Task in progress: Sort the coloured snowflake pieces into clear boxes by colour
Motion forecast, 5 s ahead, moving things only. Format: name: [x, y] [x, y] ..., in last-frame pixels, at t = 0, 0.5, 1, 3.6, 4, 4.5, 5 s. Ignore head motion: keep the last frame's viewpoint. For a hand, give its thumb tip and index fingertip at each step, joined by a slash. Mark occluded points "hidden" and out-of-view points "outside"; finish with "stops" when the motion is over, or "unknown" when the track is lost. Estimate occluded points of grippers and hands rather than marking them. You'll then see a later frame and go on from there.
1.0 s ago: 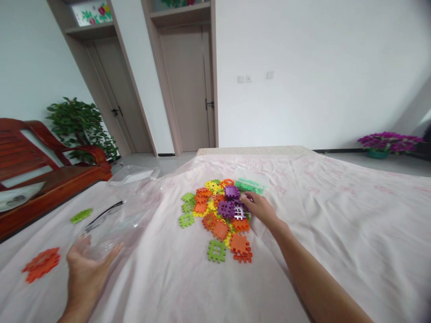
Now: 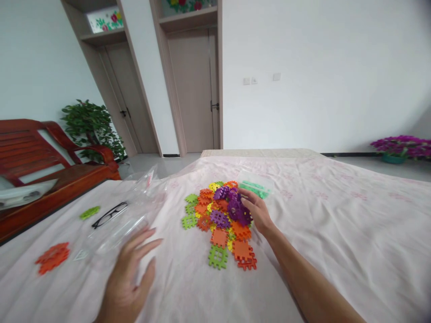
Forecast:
clear plastic box: [255, 189] [255, 189] [255, 189] [225, 203] [228, 203] [228, 205] [228, 207]
pile of coloured snowflake pieces: [221, 220] [224, 221] [227, 223] [225, 229] stops
left hand: [170, 260]/[174, 243] [229, 208]/[223, 197] [222, 219]/[229, 218] [216, 199]/[209, 184] [219, 199]/[212, 183] [216, 199]/[212, 186] [221, 194]/[216, 183]
right hand: [243, 199]/[239, 191] [269, 197]/[267, 184] [270, 195]/[267, 195] [246, 196]/[243, 201] [247, 196]/[243, 198] [244, 201]/[236, 198] [254, 196]/[248, 190]

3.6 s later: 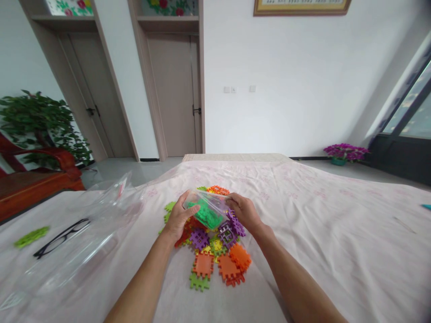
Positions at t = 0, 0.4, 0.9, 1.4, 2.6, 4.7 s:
clear plastic box: [207, 209] [211, 209] [210, 212] [211, 213] [203, 199] [50, 244]
left hand: [198, 207]/[191, 190] [201, 206]/[194, 189] [199, 206]/[194, 192] [203, 201]/[198, 189] [190, 204]/[175, 177] [33, 276]/outside
right hand: [228, 201]/[226, 206] [230, 201]/[226, 203] [226, 206]/[219, 203] [236, 200]/[231, 194] [232, 199]/[232, 201] [138, 210]/[135, 211]

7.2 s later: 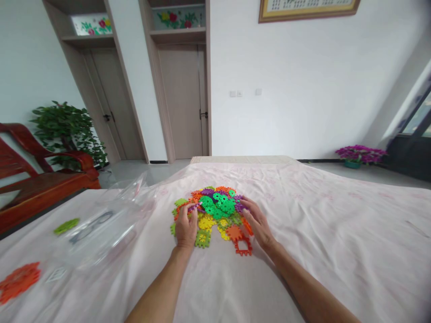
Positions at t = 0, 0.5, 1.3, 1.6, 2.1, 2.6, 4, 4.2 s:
pile of coloured snowflake pieces: [215, 215] [216, 214] [214, 223] stops
left hand: [194, 210]/[195, 206] [193, 209]/[192, 205] [222, 219]/[219, 206] [221, 213]/[219, 195] [214, 190]/[214, 190] [232, 198]/[224, 187] [238, 214]/[228, 197] [236, 214]/[228, 197]

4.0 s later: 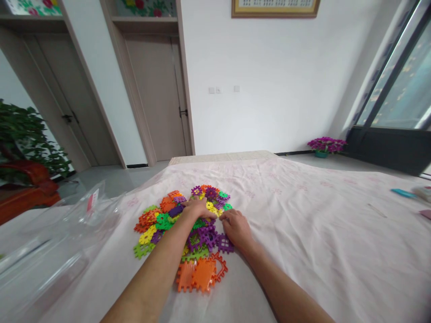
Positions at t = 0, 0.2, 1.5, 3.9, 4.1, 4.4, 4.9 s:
pile of coloured snowflake pieces: [187, 232] [187, 232] [189, 240] [173, 263] [175, 263] [171, 260] [173, 248]
left hand: [215, 218]/[205, 200] [213, 218]/[205, 200] [168, 206]/[169, 208] [162, 221]/[169, 212] [148, 274]/[159, 226] [163, 251]/[169, 219] [171, 206]/[178, 192]
right hand: [226, 221]/[220, 220] [226, 221]/[220, 220] [211, 225]/[209, 217] [189, 255]/[186, 210] [207, 280]/[197, 221] [191, 266]/[187, 216] [181, 217]/[182, 197]

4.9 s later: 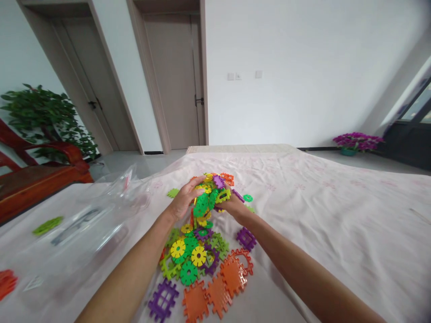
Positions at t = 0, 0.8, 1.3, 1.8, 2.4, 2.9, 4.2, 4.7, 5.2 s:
pile of coloured snowflake pieces: [205, 229] [208, 216] [212, 203] [211, 213] [213, 219] [214, 217] [212, 204] [212, 199] [210, 199]
left hand: [204, 191]/[207, 179] [194, 235]/[205, 213] [206, 197]/[199, 189] unknown
right hand: [212, 203]/[211, 185] [214, 246]/[205, 226] [225, 210]/[225, 183] [214, 197]/[214, 186] [236, 205]/[236, 195] unknown

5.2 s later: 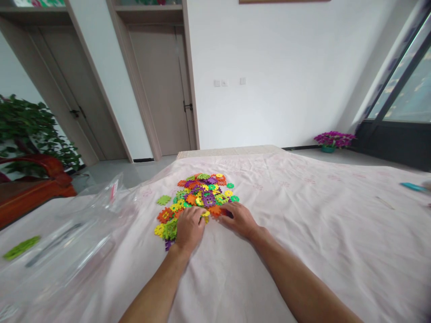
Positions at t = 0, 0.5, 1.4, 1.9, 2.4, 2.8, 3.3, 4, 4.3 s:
left hand: [202, 217]/[207, 212] [189, 205]/[190, 201] [190, 204]/[185, 196] [197, 206]/[194, 196] [207, 211]/[207, 208] [202, 208]/[202, 208] [199, 205]/[198, 204] [195, 204]/[193, 200] [194, 206]/[192, 199]
right hand: [220, 218]/[220, 213] [224, 207]/[224, 199] [221, 210]/[221, 197] [219, 211]/[218, 199] [214, 218]/[214, 200] [216, 216]/[215, 201] [224, 207]/[219, 199] [230, 208]/[224, 193] [232, 209]/[224, 194]

